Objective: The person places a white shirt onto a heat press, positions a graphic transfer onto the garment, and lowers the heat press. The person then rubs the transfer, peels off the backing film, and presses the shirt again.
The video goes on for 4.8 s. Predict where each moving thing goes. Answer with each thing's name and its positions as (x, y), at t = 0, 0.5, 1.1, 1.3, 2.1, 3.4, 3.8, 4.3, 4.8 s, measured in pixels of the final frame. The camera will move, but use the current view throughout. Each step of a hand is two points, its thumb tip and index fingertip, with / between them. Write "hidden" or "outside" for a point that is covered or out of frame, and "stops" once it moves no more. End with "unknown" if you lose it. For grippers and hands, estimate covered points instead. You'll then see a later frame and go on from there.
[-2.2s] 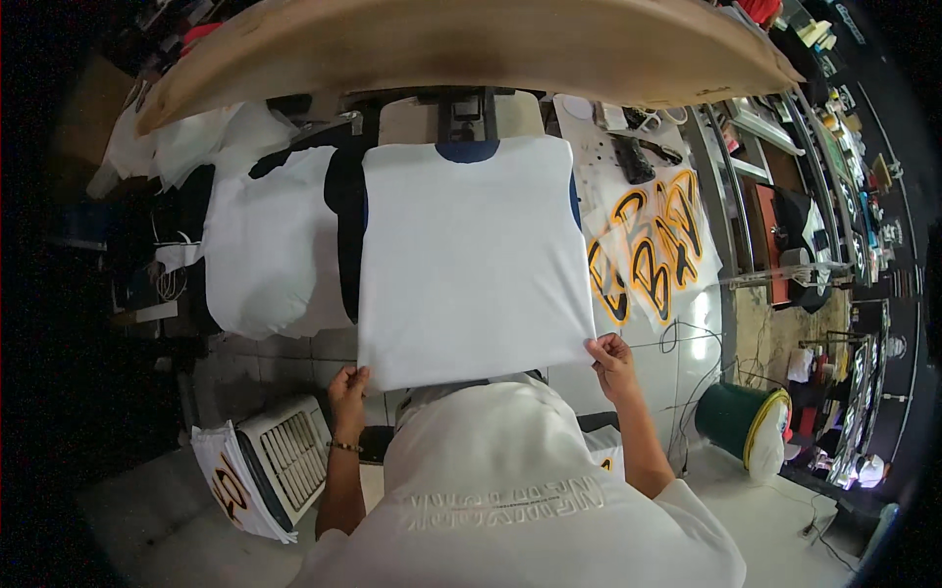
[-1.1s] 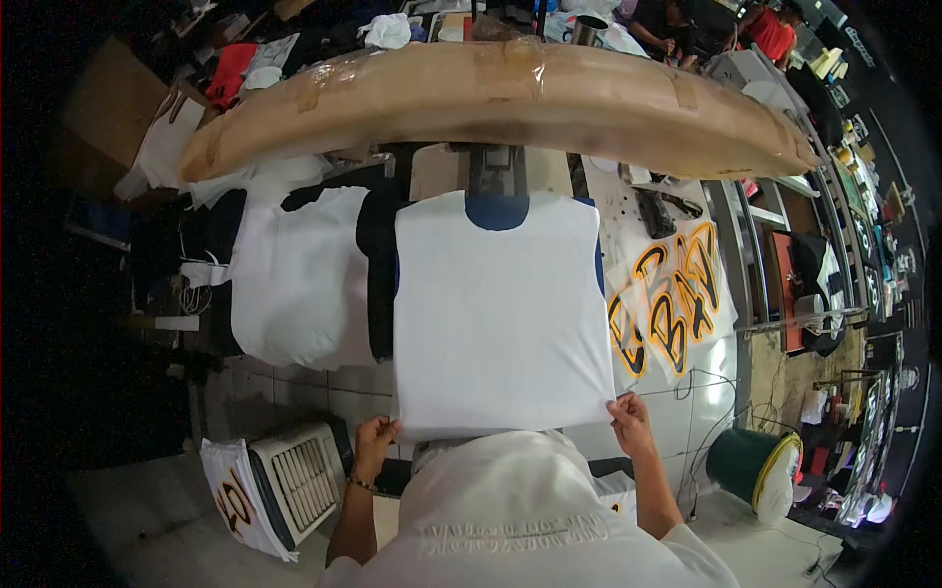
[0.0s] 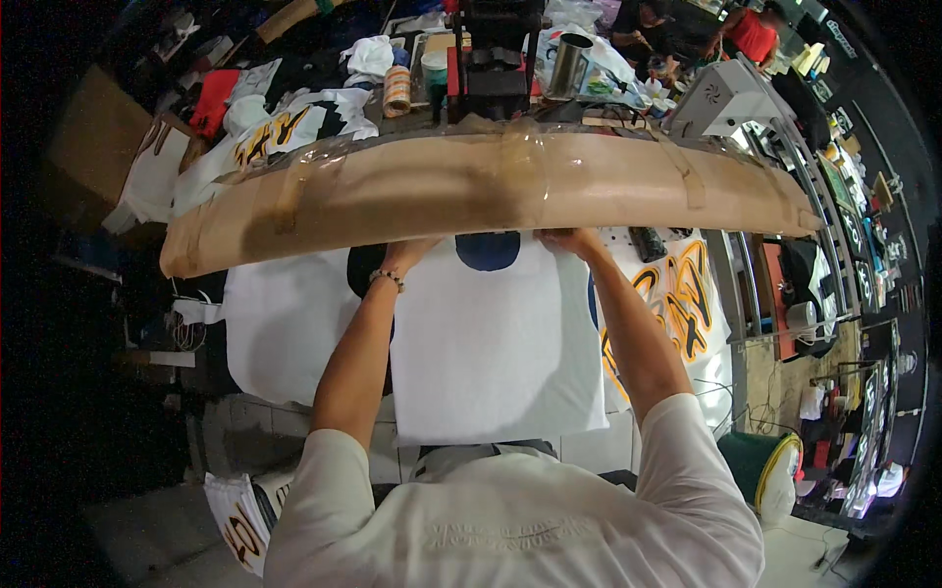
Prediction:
left hand: (443, 227)/(431, 212) (381, 256)/(386, 257) (386, 252)/(381, 244) (375, 280)/(375, 279) (391, 425)/(388, 422) (389, 247)/(389, 244) (410, 259)/(401, 246) (422, 310)/(396, 282) (405, 317)/(387, 295)
right hand: (537, 227)/(541, 224) (585, 242)/(585, 244) (590, 236)/(594, 234) (605, 255)/(603, 256) (610, 393)/(613, 400) (590, 238)/(592, 236) (563, 257)/(575, 239) (543, 333)/(562, 297) (586, 341)/(600, 316)

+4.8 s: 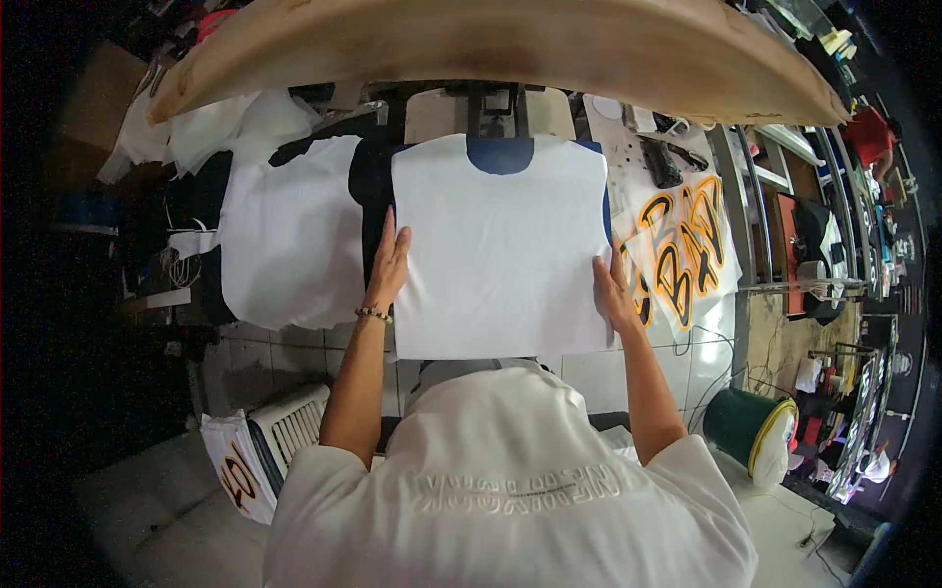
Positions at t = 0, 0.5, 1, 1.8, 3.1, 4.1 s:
BAD graphic transfer sheet: (687, 250) (687, 250) (687, 250) (687, 250) (731, 265) (709, 404)
tan-covered heat press upper platen: (500, 37) (500, 37) (500, 37) (500, 37) (614, 289) (542, 328)
left hand: (407, 223)/(389, 204) (400, 203)/(384, 189) (407, 199)/(382, 178) (497, 226)/(478, 184) unknown
right hand: (599, 256)/(613, 234) (615, 221)/(613, 210) (598, 205)/(611, 185) (599, 252)/(612, 230) (763, 289)/(762, 284) (768, 421)/(772, 409)

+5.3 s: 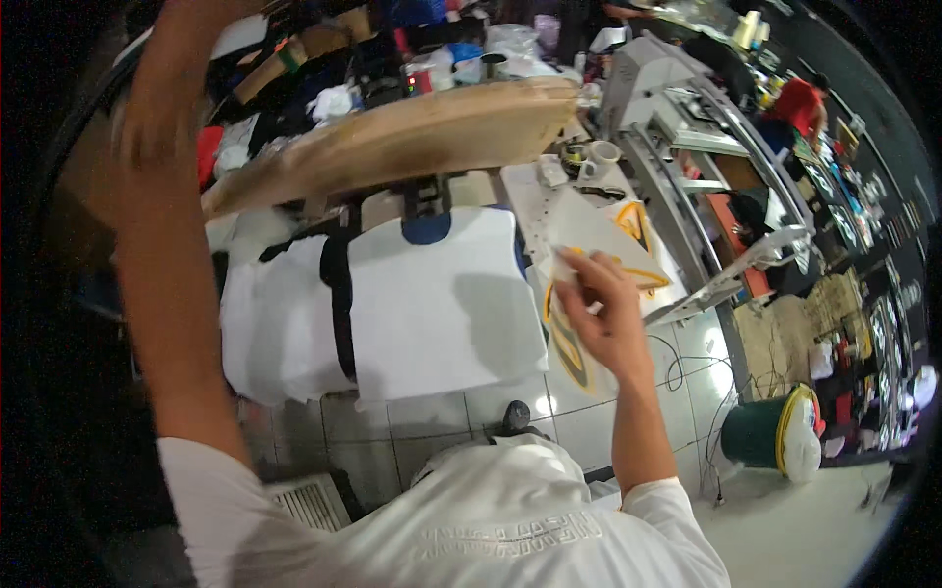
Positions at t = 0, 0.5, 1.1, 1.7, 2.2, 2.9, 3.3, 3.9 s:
BAD graphic transfer sheet: (592, 294) (438, 313) (429, 309) (431, 301) (435, 299) stops
left hand: outside (366, 322)/(362, 324) (382, 319)/(368, 305) (378, 314)/(351, 291) (429, 341)/(412, 313) (428, 333)/(412, 303) (428, 331)/(414, 301) unknown
right hand: (563, 290)/(561, 257) (387, 352)/(381, 333) (483, 317)/(495, 281) (478, 323)/(496, 284) (477, 322)/(496, 283) (479, 315)/(498, 279) stops

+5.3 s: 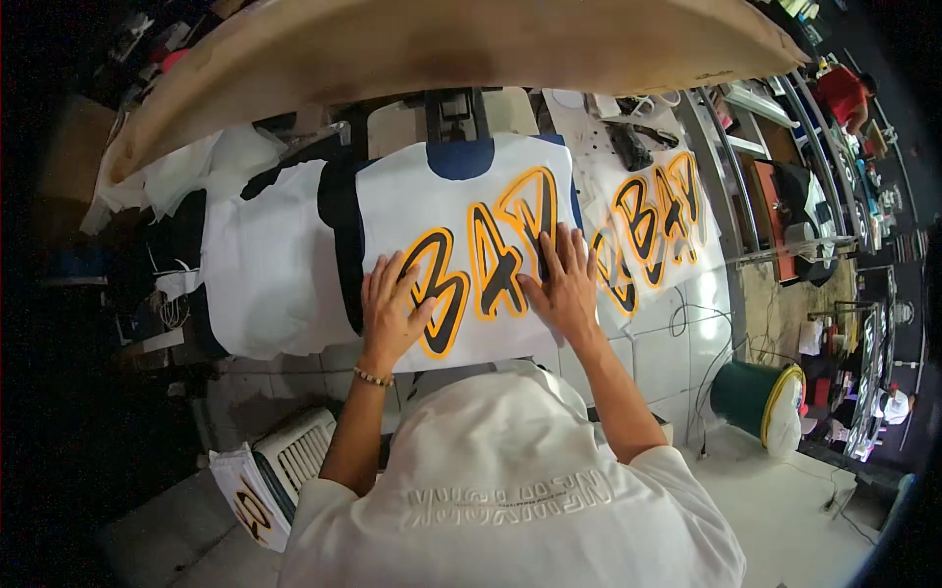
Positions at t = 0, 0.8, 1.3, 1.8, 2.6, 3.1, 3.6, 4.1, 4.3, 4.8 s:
left hand: (428, 293)/(416, 260) (427, 167)/(472, 184) stops

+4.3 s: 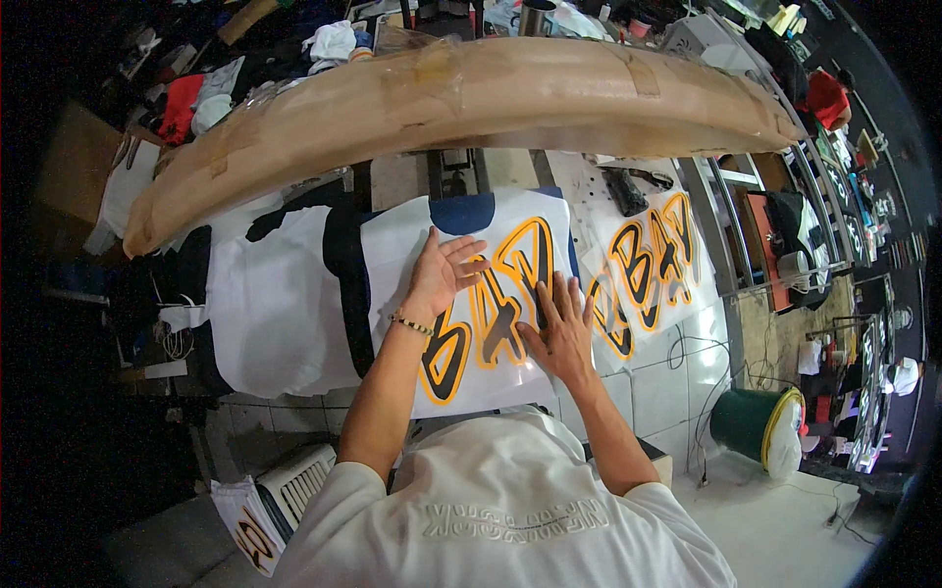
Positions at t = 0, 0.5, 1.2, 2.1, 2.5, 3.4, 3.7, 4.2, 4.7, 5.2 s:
left hand: (432, 223)/(474, 236) (431, 224)/(473, 237) (431, 223)/(475, 237) (435, 352)/(422, 314) (434, 351)/(417, 314) (438, 355)/(420, 317) (438, 355)/(421, 315) (438, 355)/(421, 315) (427, 353)/(405, 311) (425, 353)/(406, 312)

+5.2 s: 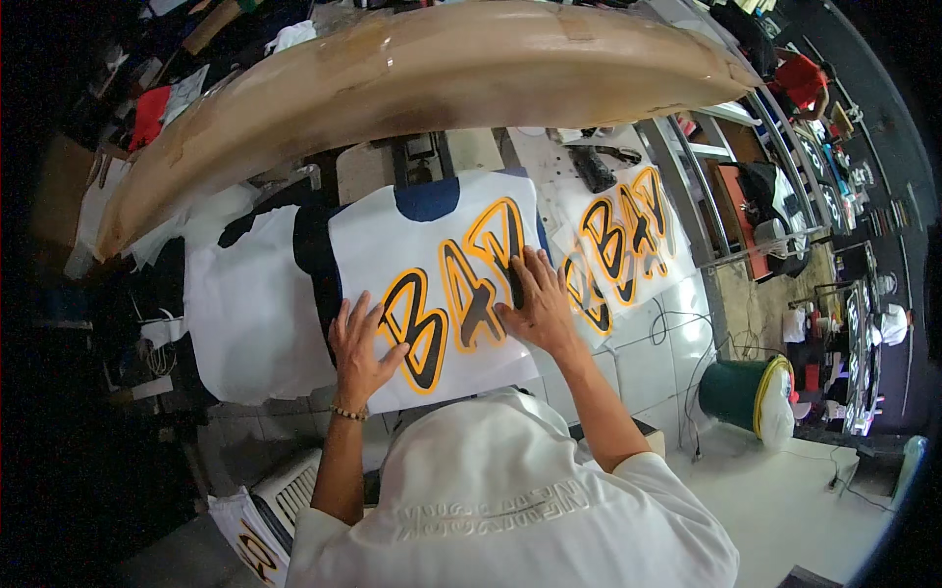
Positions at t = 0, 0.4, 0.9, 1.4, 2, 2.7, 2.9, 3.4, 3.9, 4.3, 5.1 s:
left hand: (402, 344)/(379, 304) (399, 344)/(376, 303) (400, 343)/(377, 303) (397, 342)/(377, 302) (399, 342)/(377, 301) (402, 210)/(444, 225) (401, 208)/(444, 224) (399, 208)/(444, 225) (420, 202)/(463, 210) (461, 245)/(460, 237) (402, 337)/(388, 304)
right hand: (502, 304)/(521, 254) (499, 297)/(517, 253) (528, 287)/(544, 252) (534, 302)/(540, 265) (530, 302)/(530, 260) (502, 305)/(512, 263) (501, 305)/(512, 264) (501, 306)/(508, 265) (500, 308)/(510, 266) (500, 308)/(509, 266) (535, 293)/(542, 263)

